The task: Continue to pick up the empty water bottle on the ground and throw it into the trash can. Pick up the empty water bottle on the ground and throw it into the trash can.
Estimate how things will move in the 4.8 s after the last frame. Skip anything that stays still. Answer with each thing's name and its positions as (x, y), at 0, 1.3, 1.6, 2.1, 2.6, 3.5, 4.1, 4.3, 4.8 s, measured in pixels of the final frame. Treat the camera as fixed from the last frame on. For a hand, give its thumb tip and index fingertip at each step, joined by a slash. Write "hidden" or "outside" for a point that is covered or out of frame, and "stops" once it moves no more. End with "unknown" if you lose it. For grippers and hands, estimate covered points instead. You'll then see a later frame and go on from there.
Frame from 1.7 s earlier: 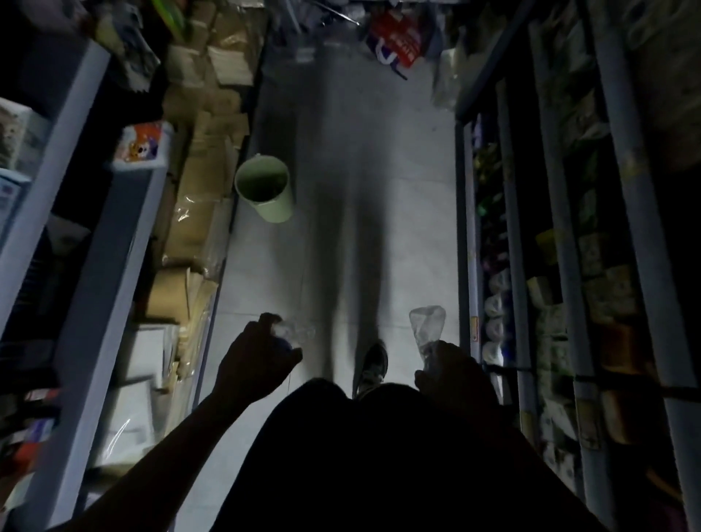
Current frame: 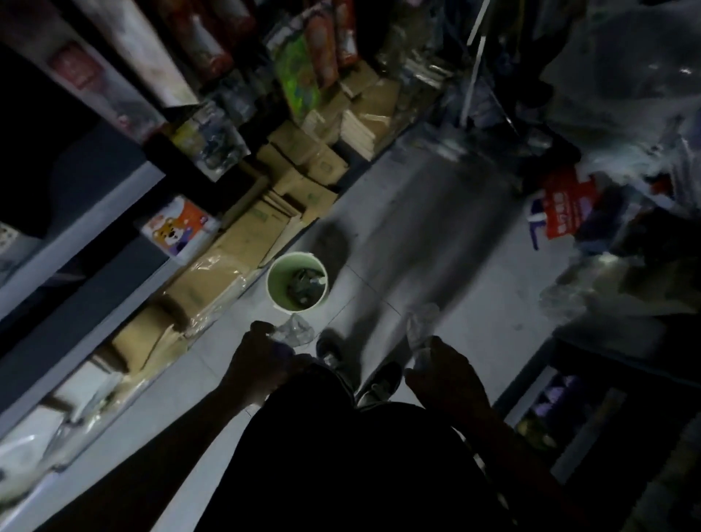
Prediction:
crushed clear bottle with blue label: (290, 335) (301, 293) (301, 293) (301, 293) hidden hidden hidden hidden hidden
crushed clear bottle with white cap: (422, 332) (308, 280) (308, 280) (308, 280) (308, 280) hidden hidden hidden hidden
left hand: (311, 358)/(274, 334) (296, 295)/(303, 298) (301, 299)/(302, 300) (285, 323)/(279, 325) (360, 428)/(353, 431) (301, 529)/(308, 528) outside outside outside
right hand: (401, 367)/(410, 350) (306, 289)/(314, 279) (312, 285)/(315, 279) (311, 282)/(308, 278) (347, 341)/(341, 335) (228, 455)/(221, 449) outside outside outside

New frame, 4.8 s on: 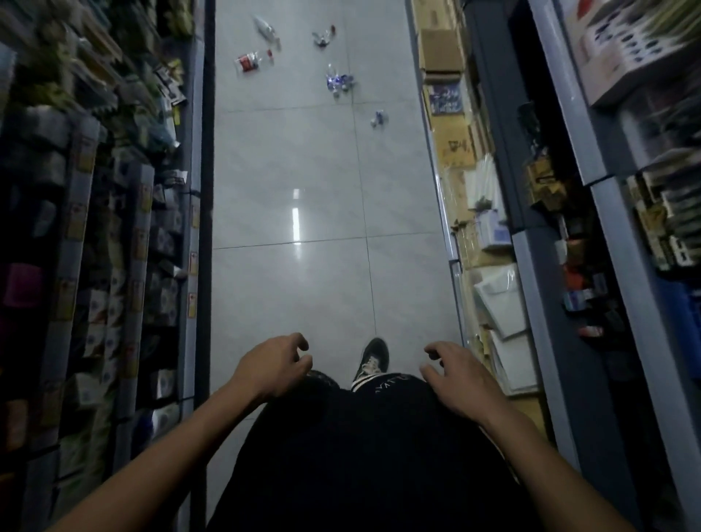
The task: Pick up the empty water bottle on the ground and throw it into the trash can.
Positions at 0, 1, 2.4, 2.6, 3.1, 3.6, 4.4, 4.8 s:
small crushed bottle with blue label: (347, 82) (347, 82) (347, 82) (347, 82) (347, 82) (347, 82) (354, 37) outside
crumpled clear bottle with blue label: (378, 117) (378, 117) (378, 117) (378, 117) (378, 117) (379, 117) (374, 64) outside
left hand: (309, 351)/(305, 341) (267, 97)/(266, 103) outside outside outside (355, 72)/(351, 64) (357, 30)/(355, 31) outside
right hand: (422, 363)/(427, 348) (366, 115)/(372, 118) outside outside outside/(369, 2) (367, 104)/(383, 105) (367, 43)/(378, 47) outside

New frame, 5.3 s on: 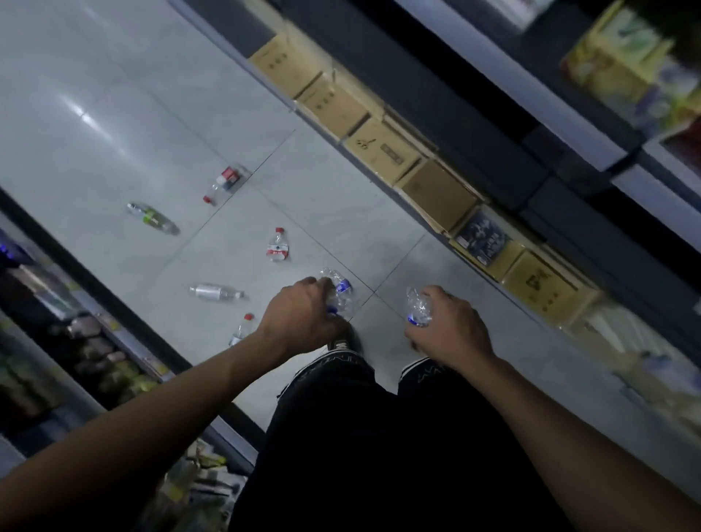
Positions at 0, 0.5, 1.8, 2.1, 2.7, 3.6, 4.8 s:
small crushed bottle with blue label: (333, 305) (400, 365) outside outside outside outside outside
crumpled clear bottle with blue label: (417, 308) (508, 469) outside outside outside outside outside
left hand: (341, 319)/(330, 299) (417, 396)/(416, 369) outside outside outside outside outside
right hand: (408, 329)/(421, 302) (494, 477)/(511, 454) outside outside outside outside outside

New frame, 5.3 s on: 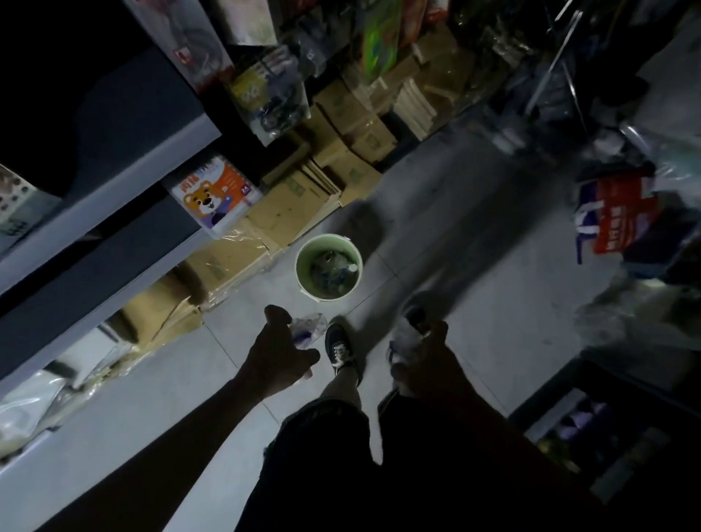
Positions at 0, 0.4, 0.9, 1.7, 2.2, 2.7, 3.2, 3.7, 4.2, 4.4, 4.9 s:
small crushed bottle with blue label: (306, 332) (327, 290) (322, 267) (322, 267) hidden hidden hidden hidden hidden hidden hidden
crumpled clear bottle with blue label: (403, 342) (366, 278) (328, 250) (328, 250) hidden hidden hidden hidden hidden hidden hidden
left hand: (316, 357)/(289, 324) (332, 276)/(326, 283) (327, 277)/(331, 283) (349, 337)/(344, 335) (414, 504)/(405, 497) outside outside outside outside outside outside
right hand: (385, 367)/(414, 327) (355, 278)/(364, 272) (350, 274)/(352, 280) (377, 311)/(376, 304) (411, 409)/(402, 398) (463, 497)/(445, 482) (381, 488)/(367, 471) outside outside outside outside

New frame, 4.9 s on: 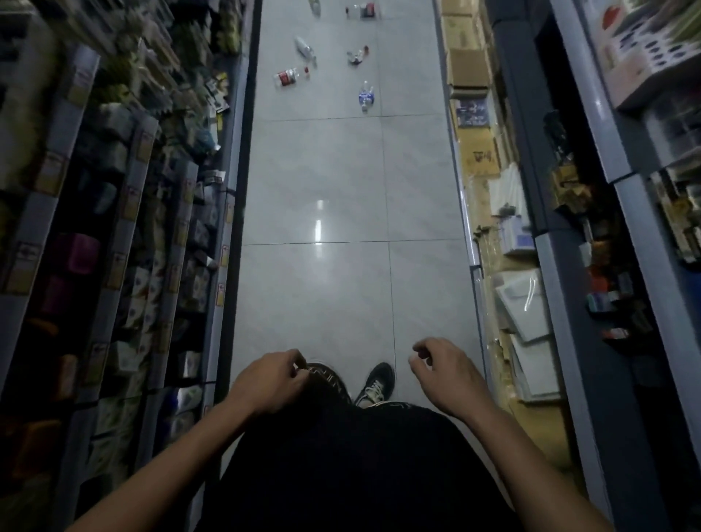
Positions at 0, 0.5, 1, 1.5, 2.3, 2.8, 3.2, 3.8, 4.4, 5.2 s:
flattened clear bottle with blue label: (366, 97) (366, 97) (366, 97) (366, 97) (366, 97) (366, 97) (366, 97) (366, 97) (365, 96) (345, 79)
clear bottle with red cap and red label: (290, 77) (290, 77) (290, 77) (290, 77) (290, 77) (290, 77) (290, 77) (290, 77) (290, 77) (307, 78)
left hand: (308, 363)/(304, 359) (302, 236)/(301, 239) (327, 105)/(326, 113) (353, 36)/(349, 49) outside outside outside outside (337, 74)/(339, 74) (313, 75)/(305, 74)
right hand: (412, 349)/(414, 343) (398, 213)/(400, 216) (425, 135)/(427, 141) (439, 18)/(439, 29) outside outside outside (343, 6)/(343, 12) (358, 94)/(369, 91) (341, 77)/(347, 77)

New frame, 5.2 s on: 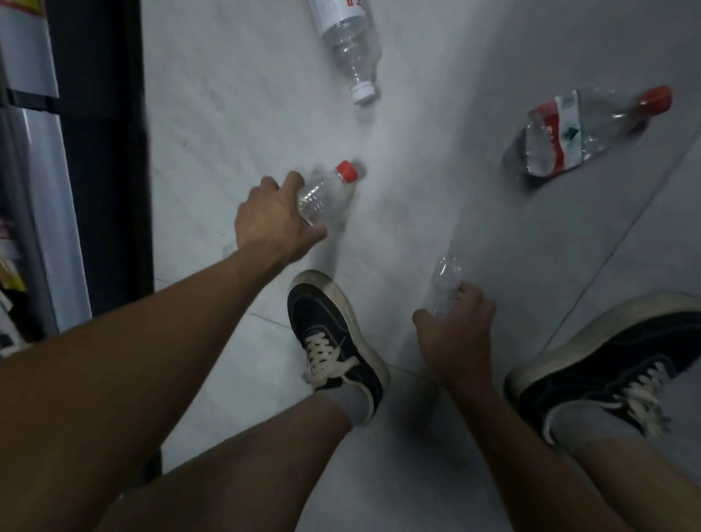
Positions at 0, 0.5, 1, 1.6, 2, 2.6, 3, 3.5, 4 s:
flattened clear bottle with blue label: (445, 287) outside hidden hidden hidden hidden outside outside outside
clear bottle with red cap and red label: (307, 208) outside hidden hidden hidden hidden hidden outside outside

